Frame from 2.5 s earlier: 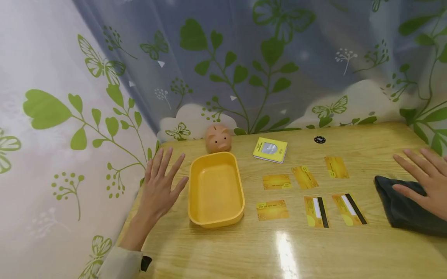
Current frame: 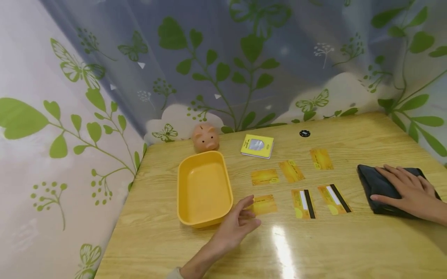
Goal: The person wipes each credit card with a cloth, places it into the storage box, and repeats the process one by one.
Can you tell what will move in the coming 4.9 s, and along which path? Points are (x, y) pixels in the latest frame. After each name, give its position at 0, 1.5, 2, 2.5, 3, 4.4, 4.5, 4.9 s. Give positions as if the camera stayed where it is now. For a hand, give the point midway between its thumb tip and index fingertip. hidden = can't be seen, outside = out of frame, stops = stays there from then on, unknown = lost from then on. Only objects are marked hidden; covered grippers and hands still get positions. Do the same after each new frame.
yellow credit card: (263, 205) (261, 204) (262, 205) (263, 206) (262, 205) (260, 180) (260, 179) (262, 175)
dark gray cloth: (391, 191) (391, 191) (391, 191) (391, 191) (390, 192) (394, 175) (391, 175) (375, 174)
left hand: (255, 203) (251, 202) (252, 207) (253, 207) (253, 200) (253, 179) (253, 178) (254, 173)
right hand: (366, 177) (367, 177) (366, 177) (366, 176) (365, 179) (375, 150) (372, 149) (357, 152)

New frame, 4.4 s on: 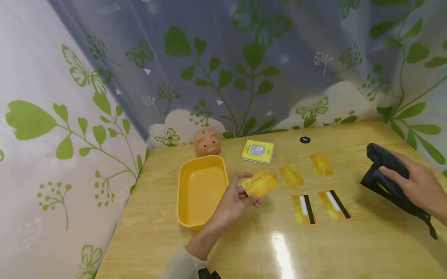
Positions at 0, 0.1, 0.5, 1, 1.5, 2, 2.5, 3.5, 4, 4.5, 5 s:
yellow credit card: (260, 184) (260, 183) (262, 179) (271, 177) (273, 179) (263, 178) (273, 181) (272, 180) (264, 183) (267, 184) (272, 181)
dark gray cloth: (393, 181) (390, 181) (374, 180) (343, 187) (311, 195) (296, 200) (310, 194) (310, 188) (292, 196) (297, 195) (313, 190)
left hand: (253, 183) (254, 182) (255, 177) (265, 177) (271, 176) (272, 176) (271, 179) (265, 178) (268, 178) (268, 179) (264, 178)
right hand: (374, 155) (371, 155) (355, 158) (324, 168) (291, 176) (274, 186) (288, 180) (293, 172) (275, 183) (278, 182) (293, 175)

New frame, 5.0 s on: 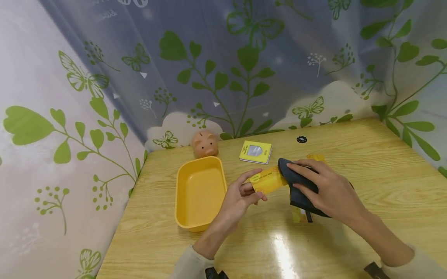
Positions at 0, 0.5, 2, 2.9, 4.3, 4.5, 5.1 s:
yellow credit card: (268, 181) (266, 179) (262, 181) (260, 177) (258, 173) (257, 175) (265, 178)
dark gray cloth: (309, 188) (309, 184) (301, 193) (309, 192) (302, 194) (301, 193) (305, 187)
left hand: (261, 178) (258, 177) (254, 178) (252, 179) (248, 171) (247, 174) (254, 173)
right hand: (289, 174) (290, 170) (281, 180) (291, 177) (288, 170) (287, 169) (290, 164)

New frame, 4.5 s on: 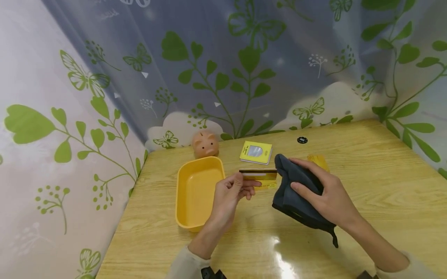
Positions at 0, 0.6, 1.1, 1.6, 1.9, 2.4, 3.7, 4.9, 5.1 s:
dark gray cloth: (302, 193) (306, 187) (305, 188) (302, 191) (305, 190) (294, 192) (284, 197) (301, 190) (290, 198)
left hand: (248, 175) (255, 174) (259, 176) (255, 175) (251, 170) (257, 170) (258, 176) stops
right hand: (288, 169) (291, 164) (290, 165) (286, 171) (289, 169) (277, 174) (265, 184) (282, 175) (270, 183)

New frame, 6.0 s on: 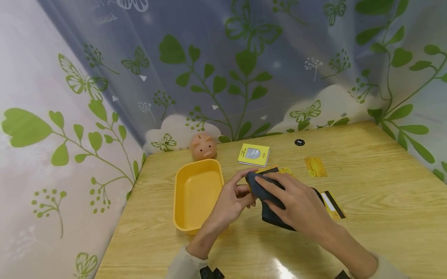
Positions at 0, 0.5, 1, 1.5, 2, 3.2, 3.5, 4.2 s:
yellow credit card: (267, 173) (258, 184) (261, 181) (258, 183) (267, 176) (259, 187) (256, 184) (224, 171)
dark gray cloth: (279, 202) (293, 201) (310, 195) (292, 203) (272, 208) (298, 201) (317, 196) (354, 207)
left hand: (256, 179) (255, 180) (253, 180) (254, 179) (257, 182) (252, 183) (248, 181) (218, 169)
right hand: (259, 190) (273, 187) (289, 180) (275, 188) (255, 194) (278, 186) (297, 177) (335, 182)

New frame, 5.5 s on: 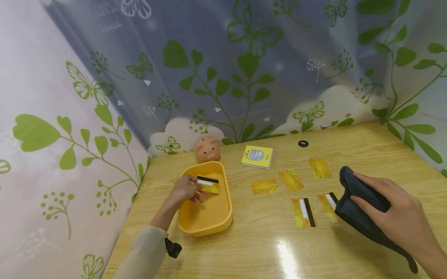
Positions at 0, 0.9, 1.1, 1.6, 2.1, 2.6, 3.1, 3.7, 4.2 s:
dark gray cloth: (367, 211) (364, 209) (363, 209) (361, 208) (361, 208) (360, 208) (359, 209) (366, 214) (373, 220)
left hand: (202, 183) (204, 195) (205, 195) (205, 195) (206, 195) (205, 194) (212, 174) (247, 185) (278, 197)
right hand: (348, 185) (345, 184) (344, 184) (343, 184) (342, 183) (342, 183) (341, 182) (350, 182) (359, 187)

